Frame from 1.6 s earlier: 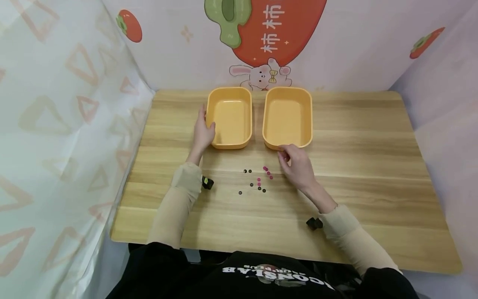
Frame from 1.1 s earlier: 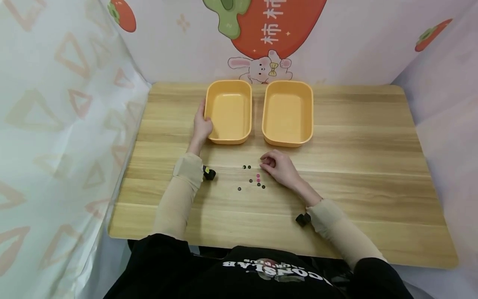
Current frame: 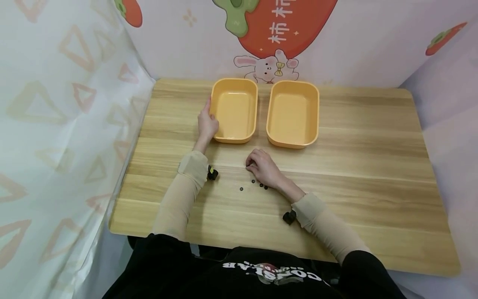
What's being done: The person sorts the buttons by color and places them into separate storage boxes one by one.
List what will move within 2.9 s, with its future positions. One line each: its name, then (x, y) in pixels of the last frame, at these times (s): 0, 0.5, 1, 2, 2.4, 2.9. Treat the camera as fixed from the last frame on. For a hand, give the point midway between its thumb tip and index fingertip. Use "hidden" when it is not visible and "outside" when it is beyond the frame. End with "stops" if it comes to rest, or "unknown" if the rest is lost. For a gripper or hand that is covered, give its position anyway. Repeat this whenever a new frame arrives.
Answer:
small black button: (247, 168) (249, 158) (254, 145) (244, 112) (233, 111) (226, 114)
right hand: (246, 167) (248, 160) (254, 146) (245, 112) (233, 111) (226, 113)

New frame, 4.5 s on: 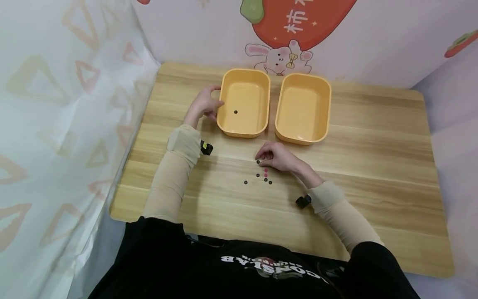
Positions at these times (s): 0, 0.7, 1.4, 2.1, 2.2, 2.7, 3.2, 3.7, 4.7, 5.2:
small black button: (258, 162) (259, 164) (263, 152) (267, 129) (266, 126) (266, 122) (258, 115) (249, 102) (251, 112) (251, 112)
right hand: (258, 163) (260, 164) (262, 155) (266, 132) (266, 128) (265, 123) (257, 115) (247, 102) (260, 136) (255, 164)

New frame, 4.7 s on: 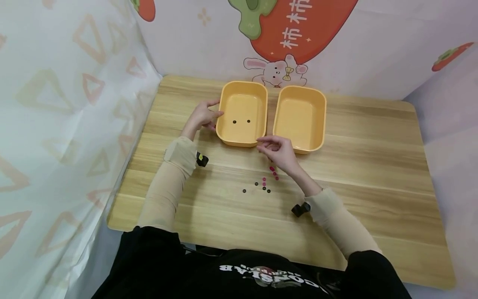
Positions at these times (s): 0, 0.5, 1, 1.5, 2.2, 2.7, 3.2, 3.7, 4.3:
small black button: (244, 191) (244, 191) (244, 191) (244, 191) (244, 193) (251, 182) (267, 162) (268, 143) (258, 119)
right hand: (258, 145) (253, 172) (246, 190) (246, 189) (244, 195) (250, 185) (266, 164) (268, 144) (257, 119)

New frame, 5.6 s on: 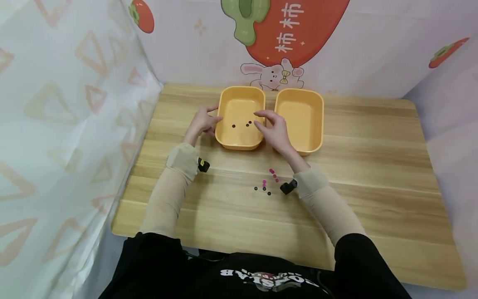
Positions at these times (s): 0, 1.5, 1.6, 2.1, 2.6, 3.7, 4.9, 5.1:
small black button: (255, 189) (255, 189) (255, 189) (256, 191) (259, 173) (265, 159) (248, 118) (249, 130)
right hand: (255, 117) (256, 191) (255, 192) (256, 193) (258, 175) (264, 161) (248, 117) (248, 117)

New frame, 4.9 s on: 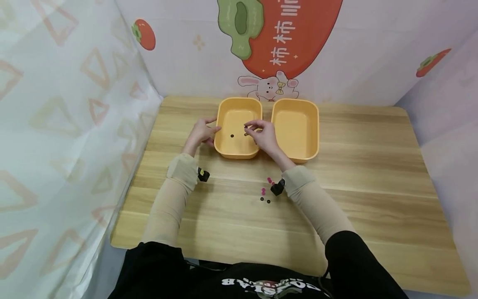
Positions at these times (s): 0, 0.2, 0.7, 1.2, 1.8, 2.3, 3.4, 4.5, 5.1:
small black button: (246, 127) (248, 139) stops
small black button: (269, 202) (269, 202) (269, 202) (269, 202) (269, 202) (270, 198) (273, 191) (276, 183) (267, 154)
right hand: (245, 126) (246, 126) (259, 140) (276, 173) (269, 199) (270, 200) (272, 194) (276, 186) (266, 157)

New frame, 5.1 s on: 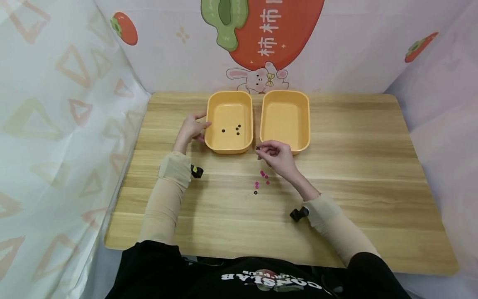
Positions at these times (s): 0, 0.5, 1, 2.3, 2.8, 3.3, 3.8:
small black button: (258, 148) (242, 129) (236, 127) (215, 134) stops
right hand: (257, 151) (240, 130) (235, 122) (255, 193) (256, 196) (258, 191) (259, 185)

